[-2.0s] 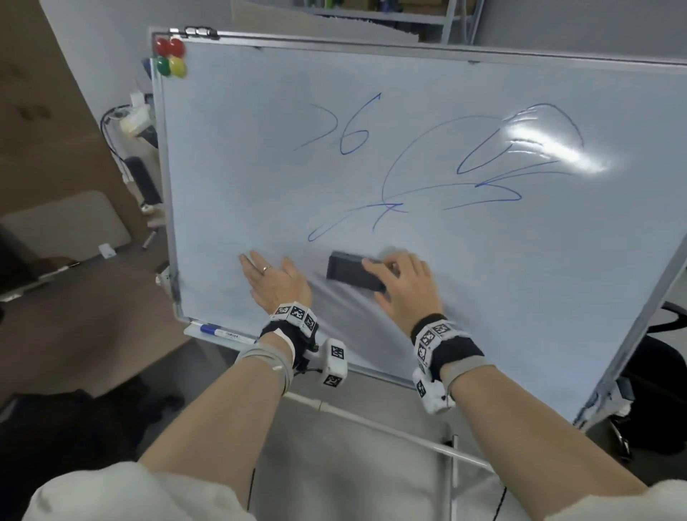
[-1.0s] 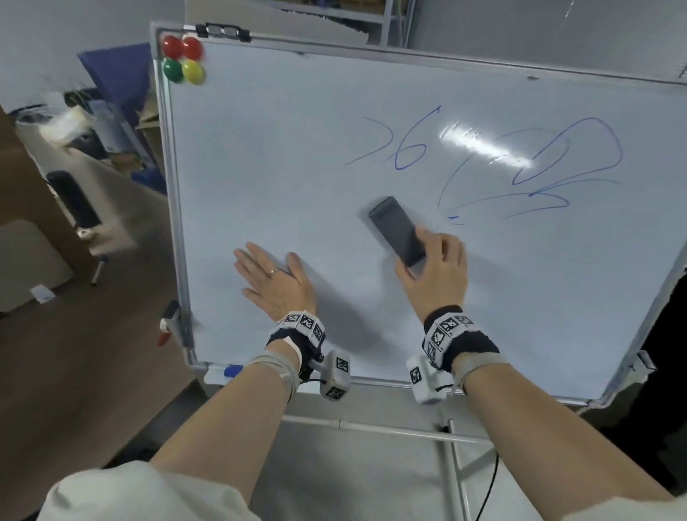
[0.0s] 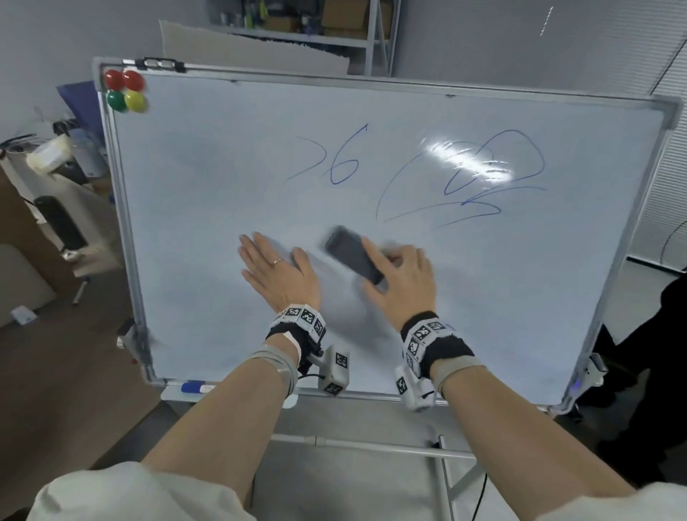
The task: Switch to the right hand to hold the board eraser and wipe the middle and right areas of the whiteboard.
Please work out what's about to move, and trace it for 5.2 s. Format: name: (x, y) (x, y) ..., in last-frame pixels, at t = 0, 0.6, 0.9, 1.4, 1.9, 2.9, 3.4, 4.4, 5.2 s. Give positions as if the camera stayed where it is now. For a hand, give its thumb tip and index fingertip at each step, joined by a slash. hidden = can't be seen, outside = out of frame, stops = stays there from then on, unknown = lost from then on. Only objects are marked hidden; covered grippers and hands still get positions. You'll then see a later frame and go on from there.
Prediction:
dark gray board eraser: (356, 255) (365, 262) (359, 229) (332, 176) (351, 152) (291, 154) (315, 192) (413, 182) (433, 205)
left hand: (294, 251)/(254, 238) (273, 259)/(236, 249) (273, 243)/(234, 232) (229, 214)/(190, 202) (217, 203)/(178, 189) (231, 194)/(183, 181) (258, 202)/(214, 185) (312, 213)/(279, 202) (346, 223)/(309, 214)
right hand: (365, 278)/(369, 237) (378, 286)/(380, 247) (370, 254)/(380, 215) (338, 204)/(354, 166) (343, 183)/(372, 146) (296, 180)/(310, 132) (323, 214)/(331, 170) (419, 208)/(433, 168) (444, 226)/(451, 185)

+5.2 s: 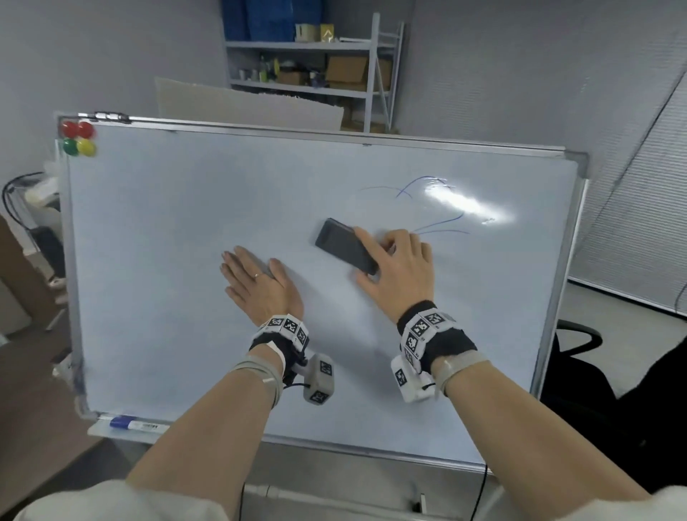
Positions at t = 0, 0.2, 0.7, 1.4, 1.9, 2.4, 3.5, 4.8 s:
dark gray board eraser: (348, 246) (393, 219) (363, 251) (451, 241) (487, 214) (446, 208) (374, 188) (299, 247)
left hand: (268, 261)/(233, 251) (270, 263)/(237, 253) (280, 261)/(246, 248) (321, 256)/(286, 245) (330, 249)/(293, 236) (312, 227)/(277, 210) (287, 224)/(254, 207) (243, 242)/(212, 225)
right hand: (360, 267)/(364, 227) (393, 247)/(414, 210) (366, 275)/(381, 241) (446, 263)/(474, 237) (478, 240)/(512, 208) (437, 231)/(466, 197) (379, 208)/(390, 169) (299, 268)/(308, 232)

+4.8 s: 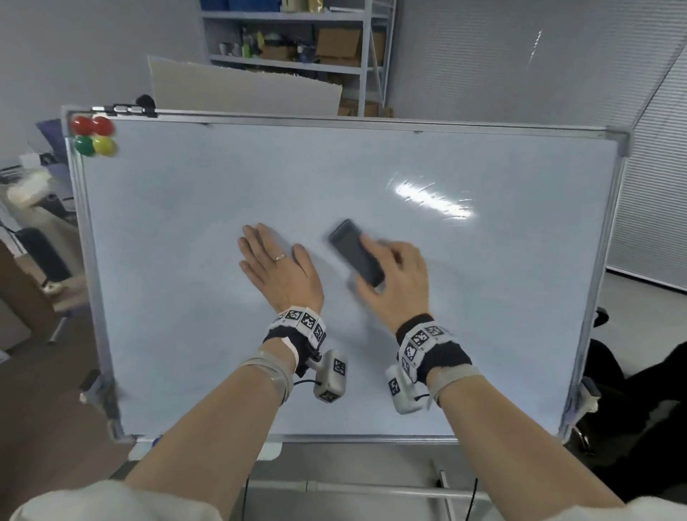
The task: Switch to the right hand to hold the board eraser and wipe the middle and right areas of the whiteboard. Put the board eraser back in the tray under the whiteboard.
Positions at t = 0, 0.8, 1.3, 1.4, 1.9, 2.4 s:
dark gray board eraser: (359, 252) (501, 289) (459, 296) (447, 298) (297, 319) (254, 437)
left hand: (292, 249)/(257, 230) (326, 274)/(261, 257) (357, 285)/(298, 263) (351, 287)/(291, 267) (212, 325)/(173, 318) (164, 431)/(136, 423)
right hand: (358, 275)/(370, 235) (481, 300)/(521, 294) (444, 314)/(479, 291) (434, 317)/(468, 294) (304, 341)/(308, 309) (262, 460)/(255, 422)

